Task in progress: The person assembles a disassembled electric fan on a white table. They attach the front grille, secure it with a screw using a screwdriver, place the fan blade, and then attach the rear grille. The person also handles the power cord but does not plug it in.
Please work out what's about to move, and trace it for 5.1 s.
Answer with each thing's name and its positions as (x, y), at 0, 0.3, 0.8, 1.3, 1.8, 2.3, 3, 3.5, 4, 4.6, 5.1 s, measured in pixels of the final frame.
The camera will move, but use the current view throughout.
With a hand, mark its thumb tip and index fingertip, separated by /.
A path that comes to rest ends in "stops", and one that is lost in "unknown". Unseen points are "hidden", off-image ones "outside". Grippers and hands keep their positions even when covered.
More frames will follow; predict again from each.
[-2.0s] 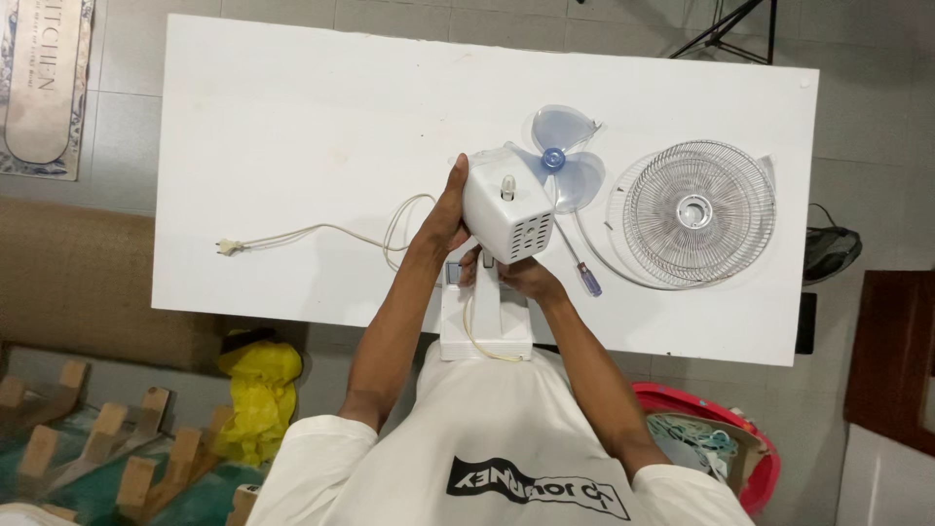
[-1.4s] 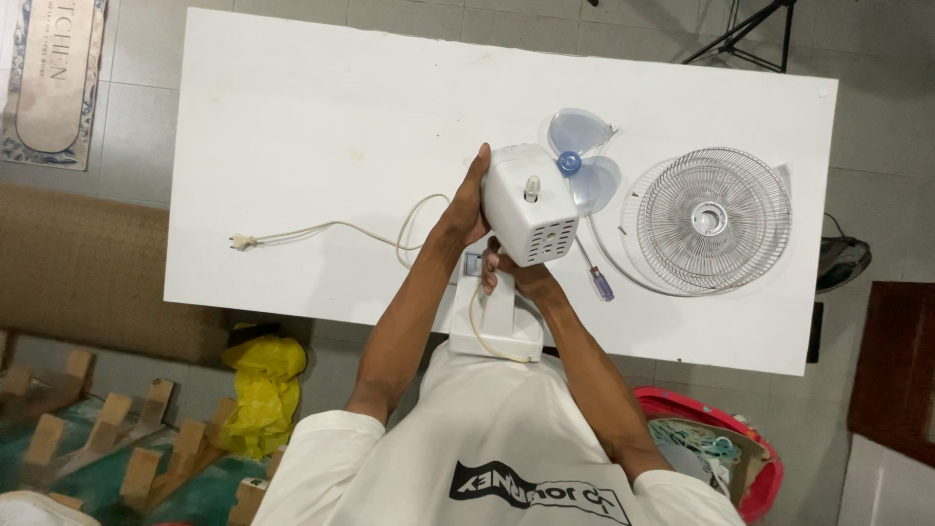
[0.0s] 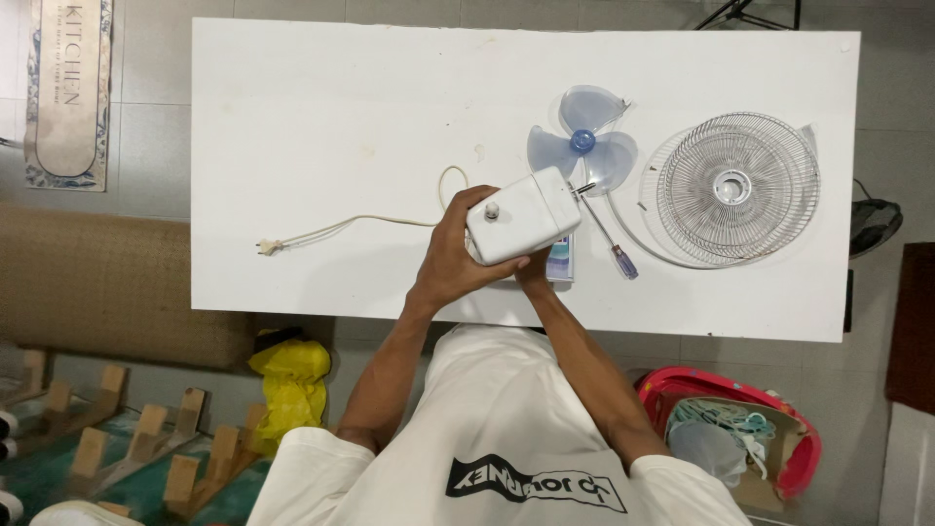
white fan body with motor, base and cord: (522, 231) (504, 229) (493, 240) (489, 244) (492, 251) (493, 248) (491, 242) (507, 235) (541, 245) (548, 250) (551, 248)
left hand: (527, 264)/(495, 190) (496, 257)/(478, 186) (476, 273)/(483, 198) (476, 280)/(483, 206) (482, 289)/(462, 201) (479, 285)/(458, 209) (468, 272)/(454, 203) (393, 237)/(425, 198) (418, 228)/(464, 205) (438, 225)/(470, 211) (445, 221)/(469, 217)
right hand: (517, 221)/(517, 193) (485, 224)/(499, 203) (466, 238)/(479, 212) (468, 246)/(477, 217) (532, 249)/(535, 224) (559, 238)/(559, 243) (543, 247)/(550, 258) (594, 249)/(600, 246) (637, 265)/(649, 258) (627, 257)/(650, 265) (624, 256)/(647, 261)

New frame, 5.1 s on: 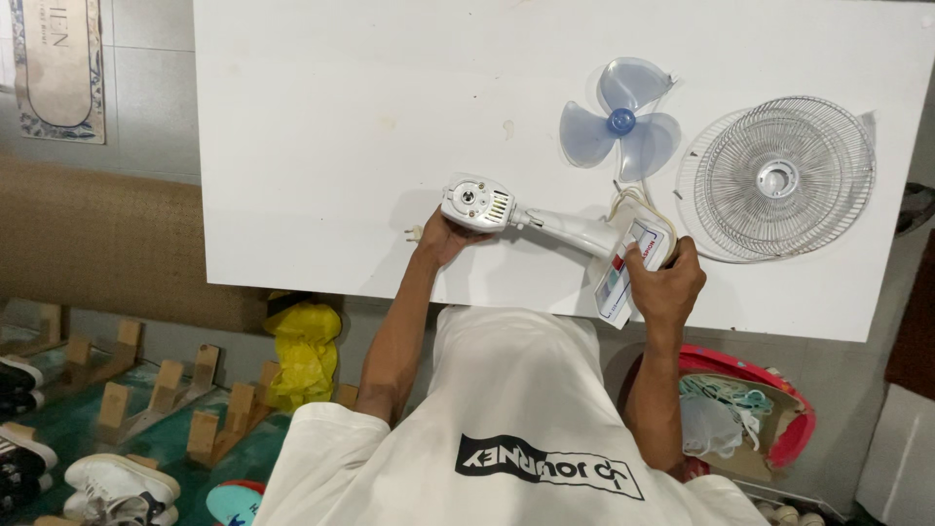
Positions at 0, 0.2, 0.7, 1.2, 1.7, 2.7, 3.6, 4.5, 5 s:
left hand: (450, 196)/(474, 193) (429, 176)/(475, 190) (455, 168)/(471, 188) (453, 176)/(476, 201) (449, 177)/(456, 187) (420, 176)/(415, 173) (516, 272)/(529, 279) (517, 261)/(526, 265) (518, 259)/(525, 266)
right hand: (633, 245)/(656, 251) (636, 244)/(657, 252) (635, 243)/(656, 251) (632, 244)/(656, 256) (624, 249)/(650, 265) (702, 236)/(695, 243) (735, 226)/(717, 232) (723, 236)/(716, 234) (745, 246)/(764, 257)

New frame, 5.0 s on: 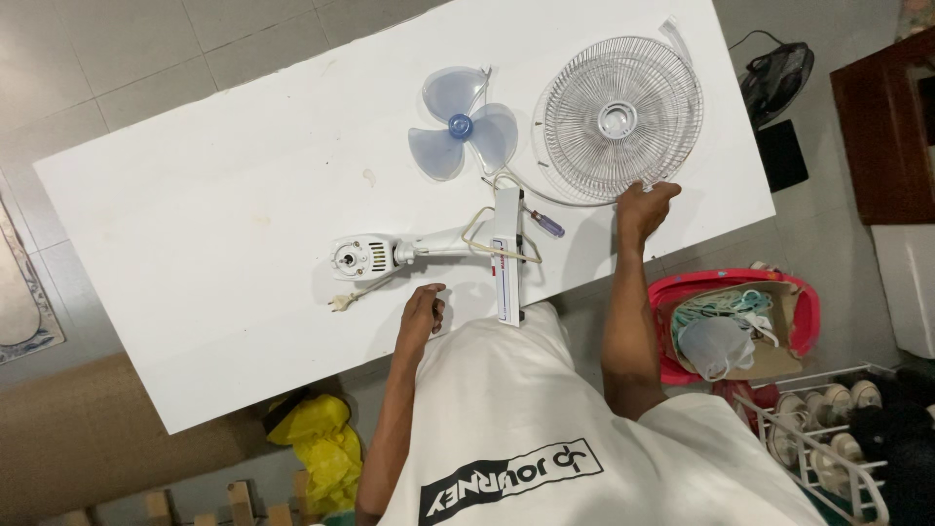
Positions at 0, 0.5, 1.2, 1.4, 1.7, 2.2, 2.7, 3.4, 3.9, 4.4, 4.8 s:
wire fan grille with open center ring: (621, 118) (621, 123) (621, 113) (617, 108) (599, 104) (558, 93) (547, 94) (547, 93) (514, 99) (446, 129) (378, 177)
left hand: (431, 289)/(445, 290) (426, 286)/(441, 285) (416, 275)/(434, 277) (412, 270)/(432, 272) (404, 253)/(421, 252) (408, 156)/(417, 134) (467, 113)/(457, 83) (458, 115)/(455, 83) (434, 141)/(423, 111) (394, 191)/(372, 164) (356, 246)/(330, 224)
right hand: (639, 184)/(661, 186) (648, 186)/(661, 184) (653, 180)/(662, 172) (653, 175)/(662, 170) (644, 167)/(651, 161) (619, 152)/(624, 143) (608, 152)/(614, 142) (607, 156)/(616, 145) (595, 143)/(600, 135) (550, 144)/(555, 129) (492, 159)/(494, 142)

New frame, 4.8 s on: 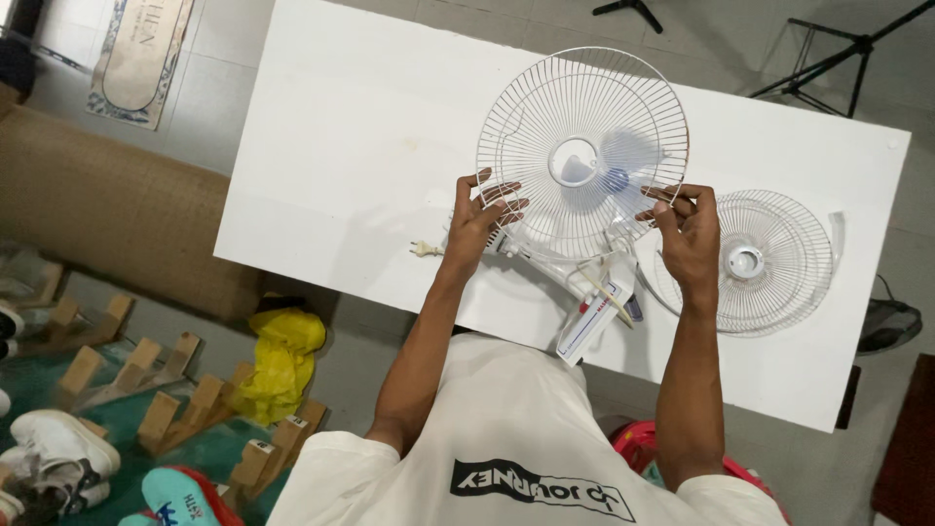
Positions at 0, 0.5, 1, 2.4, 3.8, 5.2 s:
wire fan grille with open center ring: (577, 158) (496, 174) (458, 196) (509, 240) stops
left hand: (501, 201)/(490, 172) (442, 234)/(431, 221) (420, 256)/(414, 249) (444, 226)/(442, 230) (441, 219)/(444, 221) (448, 220)/(449, 222)
right hand: (659, 204)/(669, 193) (596, 182)/(599, 170) (550, 184)/(555, 172) (563, 299)/(577, 294) (547, 301)/(562, 295) (551, 308)/(563, 304)

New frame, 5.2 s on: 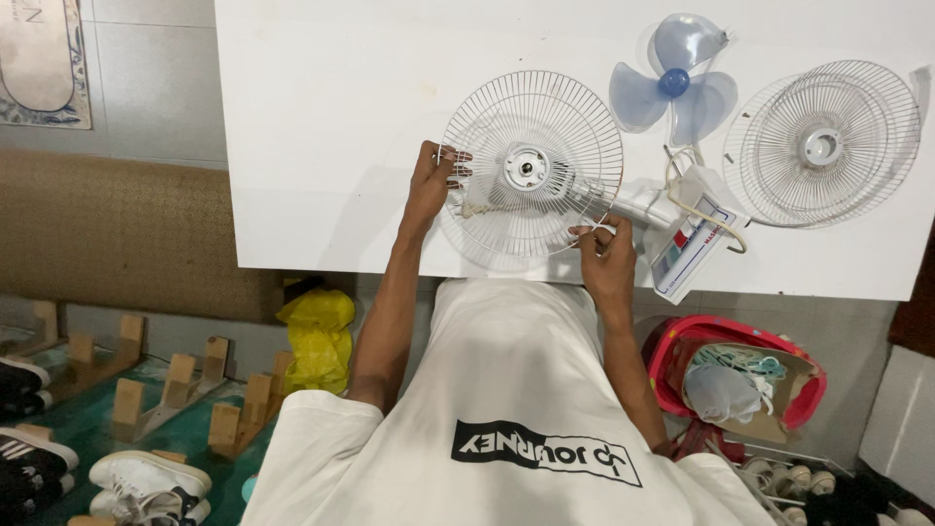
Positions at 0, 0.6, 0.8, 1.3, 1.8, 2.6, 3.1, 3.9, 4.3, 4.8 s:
wire fan grille with open center ring: (529, 167) (531, 165) (530, 165) (532, 166) (531, 168) (534, 168) (518, 143) stops
left hand: (450, 155)/(452, 157) (452, 158)/(452, 162) (451, 160)/(453, 162) (454, 160)/(454, 161) (455, 161)/(454, 164) (500, 179)/(495, 161) (540, 212)/(535, 188) (622, 183)/(630, 163) (664, 140)/(669, 125) (686, 124)/(685, 112)
right hand: (584, 228)/(596, 221) (594, 219)/(601, 212) (594, 218)/(602, 211) (594, 217)/(604, 214) (595, 221)/(603, 218) (602, 218)/(612, 214) (598, 242)/(625, 222) (776, 205)/(766, 201) (745, 142)/(753, 134) (725, 90)/(732, 78)

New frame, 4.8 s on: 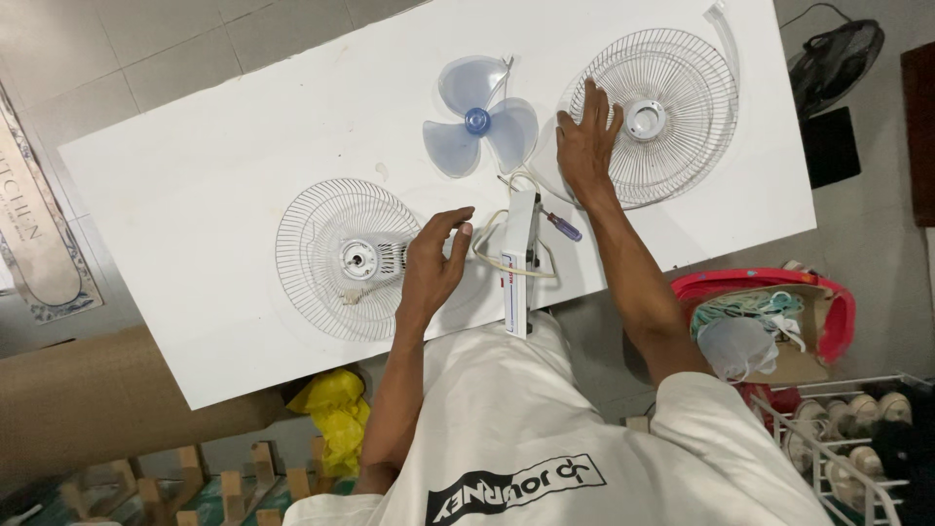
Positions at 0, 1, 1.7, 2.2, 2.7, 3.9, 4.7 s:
wire fan grille with open center ring: (358, 259) (358, 259) (358, 259) (358, 259) (358, 259) (417, 239) (413, 242)
small dark screw: (546, 155) (522, 144) (482, 252) (463, 280) (428, 314) (403, 267) (400, 260)
left hand: (468, 226)/(470, 210) (463, 228)/(458, 204) (481, 261)/(480, 250) (464, 280)/(462, 272) (429, 316)/(428, 307) (351, 283)/(352, 272) (347, 287)/(350, 275)
right hand: (558, 128)/(560, 115) (522, 151)/(524, 140) (493, 254)/(484, 238) (469, 290)/(458, 270) (432, 320)/(426, 304) (411, 264)/(409, 258) (416, 263)/(407, 259)

